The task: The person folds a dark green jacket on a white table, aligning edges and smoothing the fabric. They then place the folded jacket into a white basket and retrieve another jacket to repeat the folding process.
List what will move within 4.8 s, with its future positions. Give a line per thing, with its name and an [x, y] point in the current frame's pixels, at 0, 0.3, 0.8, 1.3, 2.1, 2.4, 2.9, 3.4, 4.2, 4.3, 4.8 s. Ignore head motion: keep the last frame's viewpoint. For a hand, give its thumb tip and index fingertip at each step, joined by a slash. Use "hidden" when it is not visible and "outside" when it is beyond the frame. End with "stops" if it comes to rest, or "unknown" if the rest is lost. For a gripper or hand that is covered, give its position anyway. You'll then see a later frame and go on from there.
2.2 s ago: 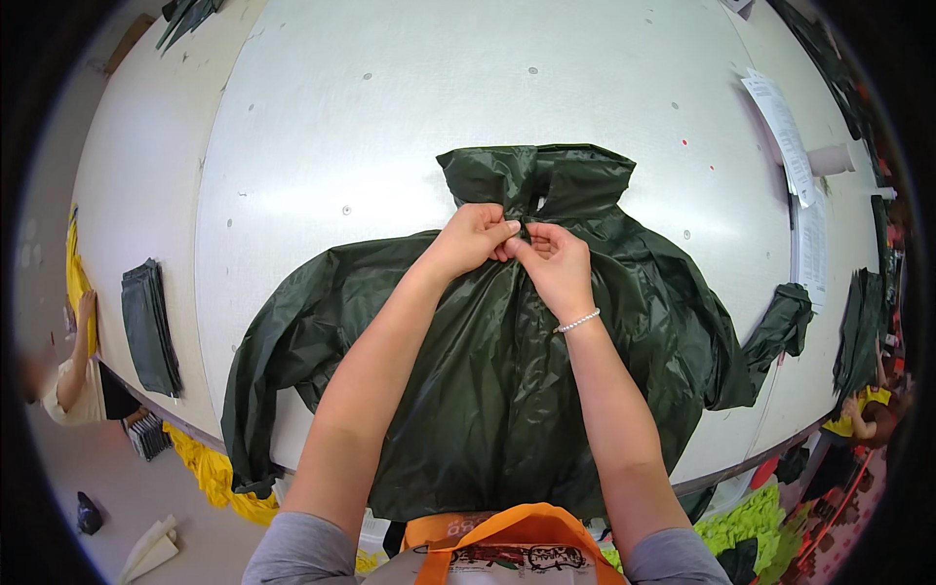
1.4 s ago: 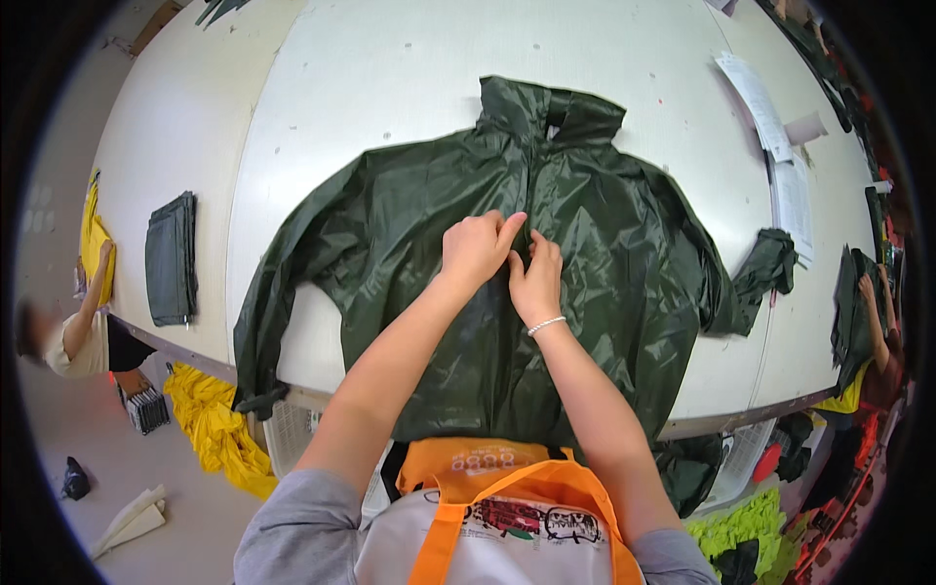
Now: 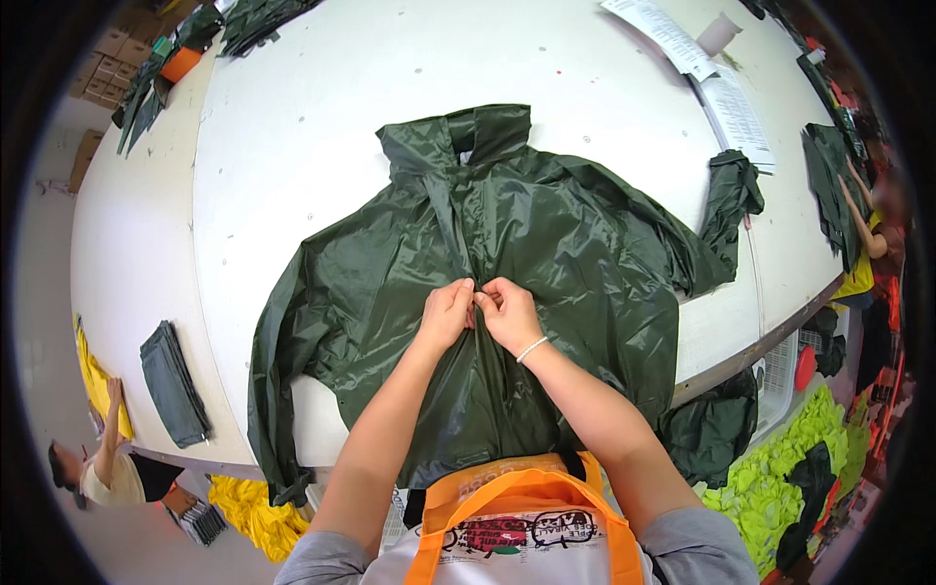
dark green jacket: [480, 322] [477, 324] [475, 330] [447, 250] [447, 228] [447, 225] [458, 264] [467, 266] [470, 282] [478, 293] [485, 320]
left hand: [469, 281]/[469, 305] [442, 330]/[425, 314] [402, 405]/[365, 380] [369, 281]/[329, 257] [446, 216]/[444, 237] [444, 212]/[441, 232] [465, 326]/[456, 335] [494, 318]/[484, 335] [496, 347]/[486, 340] [504, 385]/[491, 387] [532, 419]/[507, 429]
right hand: [478, 294]/[483, 293] [525, 323]/[532, 292] [614, 322]/[628, 290] [512, 205]/[517, 179] [455, 237]/[456, 232] [451, 237]/[456, 234] [491, 354]/[501, 335] [507, 337]/[509, 329] [506, 322]/[508, 309] [517, 352]/[518, 327] [544, 433]/[550, 431]

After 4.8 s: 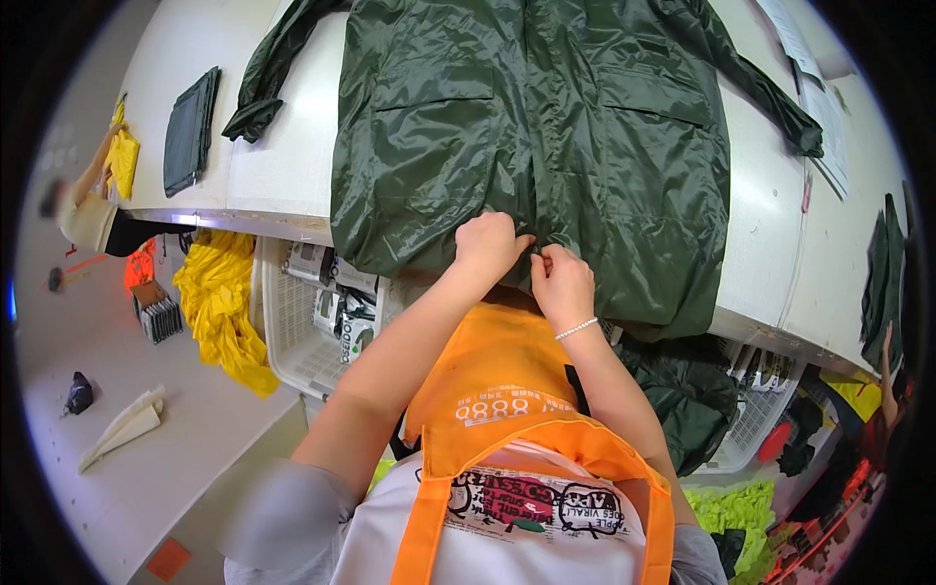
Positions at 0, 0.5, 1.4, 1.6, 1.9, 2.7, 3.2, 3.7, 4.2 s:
dark green jacket: [529, 95] [543, 82] [557, 58] [557, 58] [557, 58] [514, 51] [493, 29] [485, 32] [500, 43]
small thread snips: [807, 190] [807, 190] [804, 151] [796, 150] [751, 130] [417, 107] [384, 98] [392, 100] [493, 77]
left hand: [529, 240]/[498, 242] [530, 240]/[513, 252] [552, 190]/[543, 140] [553, 193]/[542, 143] [566, 196]/[555, 142] [389, 121]/[383, 128] [376, 110]/[377, 116] [357, 141]/[355, 149] [339, 191]/[333, 190]
right hand: [536, 256]/[543, 261] [521, 254]/[531, 255] [797, 170]/[802, 160] [794, 153]/[798, 156] [819, 186]/[819, 187] [415, 123]/[427, 105] [391, 109]/[398, 98] [398, 115]/[405, 100] [493, 88]/[497, 81]

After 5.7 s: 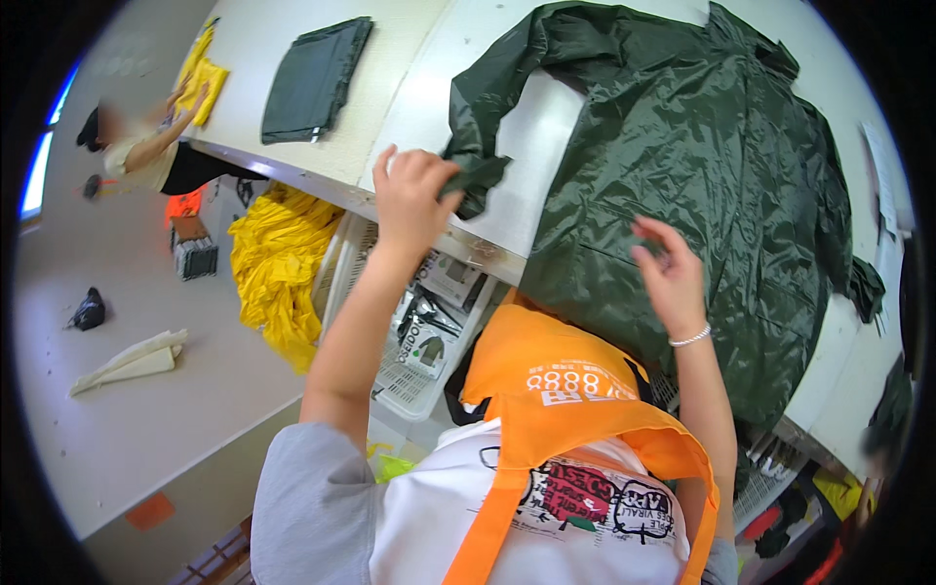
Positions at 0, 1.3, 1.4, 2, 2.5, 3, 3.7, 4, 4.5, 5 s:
dark green jacket: [695, 212] [723, 205] [726, 204] [716, 207] stops
small thread snips: [651, 246] [637, 210] [634, 202] hidden hidden [650, 217] [643, 183] [668, 177] [626, 187] [634, 181]
left hand: [453, 189]/[452, 170] [515, 201]/[540, 178] [517, 204]/[538, 181] [551, 184]/[562, 165] [580, 236]/[583, 217] [570, 213]/[573, 198] [574, 172]/[584, 177] [573, 162]/[581, 169] [588, 170]/[592, 180] [589, 170]/[592, 181]
right hand: [632, 251]/[637, 223] [600, 209]/[616, 183] [603, 206]/[616, 185] [648, 201]/[625, 208] [618, 227]/[622, 182] [615, 226]/[620, 188] [603, 173]/[610, 164] [642, 190]/[659, 162] [627, 198]/[638, 181] [636, 198]/[643, 177]

